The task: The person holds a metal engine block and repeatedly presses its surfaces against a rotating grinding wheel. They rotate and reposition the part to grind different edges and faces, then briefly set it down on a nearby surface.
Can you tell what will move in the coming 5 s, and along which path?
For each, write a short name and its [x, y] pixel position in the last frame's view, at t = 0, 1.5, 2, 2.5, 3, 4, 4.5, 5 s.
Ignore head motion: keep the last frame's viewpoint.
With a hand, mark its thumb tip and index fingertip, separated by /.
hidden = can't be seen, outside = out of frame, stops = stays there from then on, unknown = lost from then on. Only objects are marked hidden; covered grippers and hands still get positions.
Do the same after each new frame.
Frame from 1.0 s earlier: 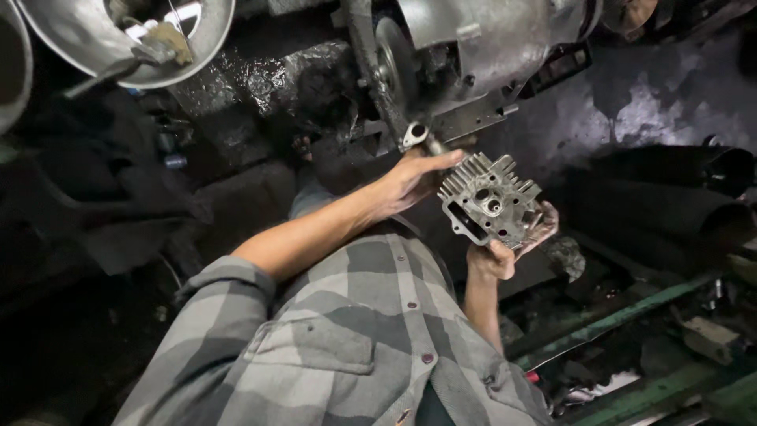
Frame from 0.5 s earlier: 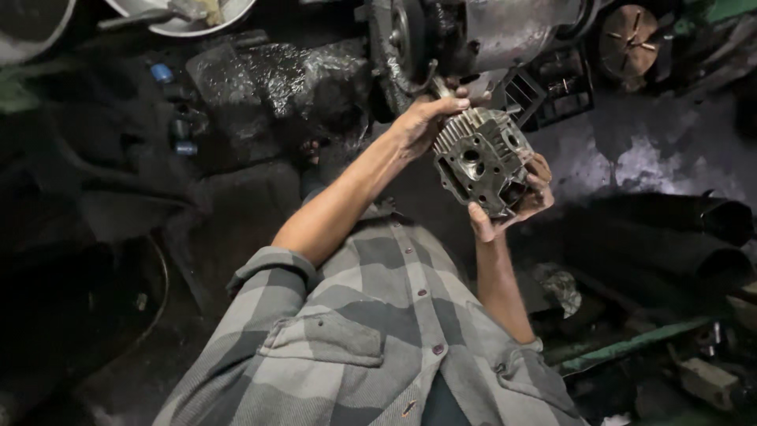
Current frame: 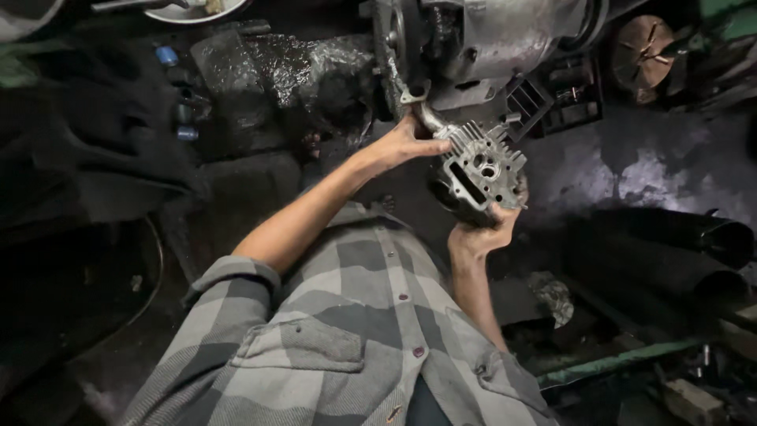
finned metal engine cylinder head with intake pipe: [479, 172] [403, 190] [401, 316] [466, 404] [549, 306] [656, 111] outside outside
left hand: [453, 146]/[440, 101] [405, 150]/[407, 120] [384, 258]/[431, 238] [494, 404]/[515, 398] [568, 281]/[569, 284] [652, 68]/[642, 55] outside outside
right hand: [498, 209]/[515, 175] [434, 219]/[428, 195] [379, 376]/[404, 340] outside/[473, 401] [590, 374]/[586, 334] outside unknown

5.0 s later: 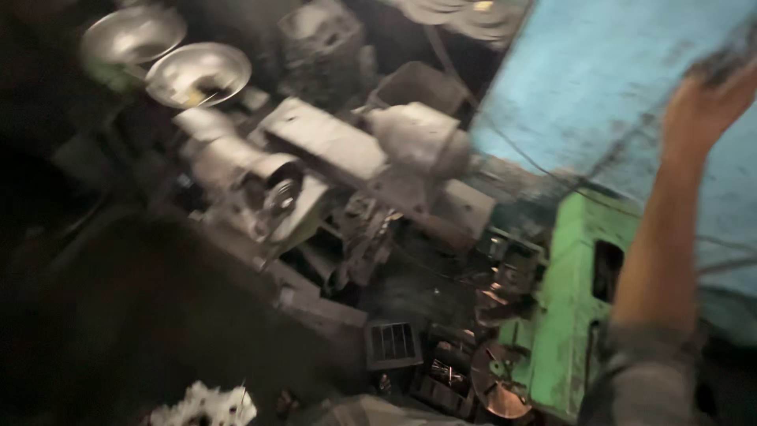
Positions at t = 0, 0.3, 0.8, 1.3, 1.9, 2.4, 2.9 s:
finned metal engine cylinder head with intake pipe: [203, 408] outside outside outside [69, 194] [176, 197] [207, 185]
left hand: [304, 309]/[314, 238] outside/[98, 422] outside outside [44, 177]/[76, 185] [165, 180]/[174, 187] [204, 178]/[209, 186]

